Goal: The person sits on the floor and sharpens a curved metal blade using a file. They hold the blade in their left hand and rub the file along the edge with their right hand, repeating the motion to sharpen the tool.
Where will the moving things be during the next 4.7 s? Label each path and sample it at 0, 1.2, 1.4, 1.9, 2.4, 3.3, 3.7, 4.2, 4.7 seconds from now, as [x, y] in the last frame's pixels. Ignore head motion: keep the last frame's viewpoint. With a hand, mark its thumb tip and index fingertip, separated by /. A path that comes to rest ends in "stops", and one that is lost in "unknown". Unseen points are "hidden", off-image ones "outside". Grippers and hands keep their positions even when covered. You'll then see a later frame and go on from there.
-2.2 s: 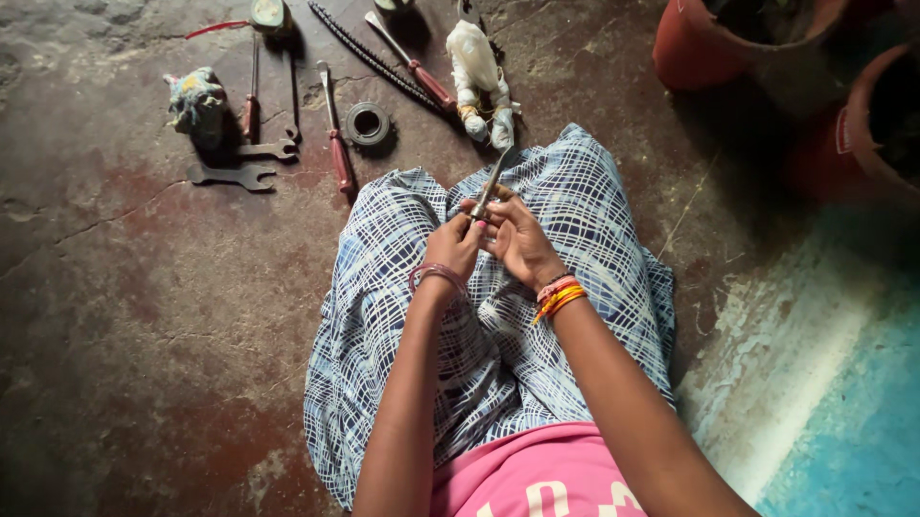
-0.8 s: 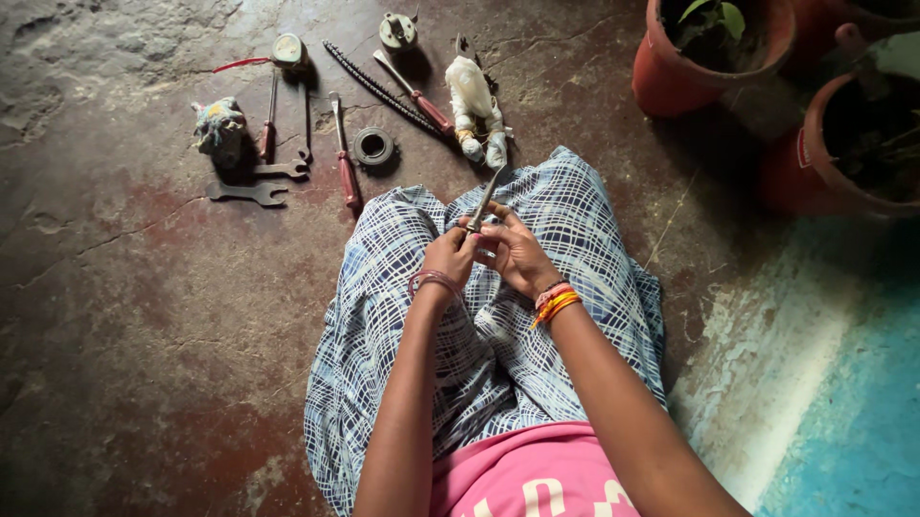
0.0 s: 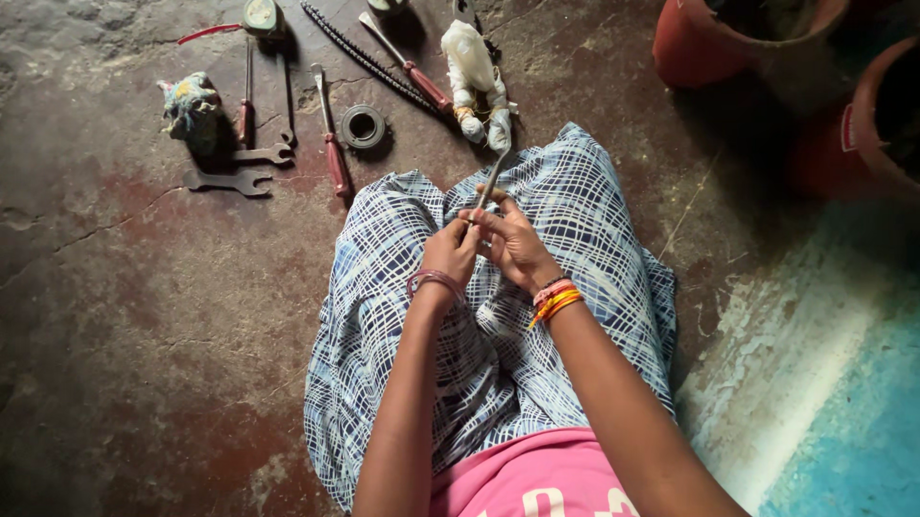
right hand: [479, 213]/[479, 190] [489, 219]/[472, 210] [483, 218]/[469, 207] [481, 215]/[469, 204] [482, 217]/[467, 206] [486, 216]/[465, 205] [484, 213]/[469, 205] [488, 208]/[464, 202] [490, 213]/[482, 197]

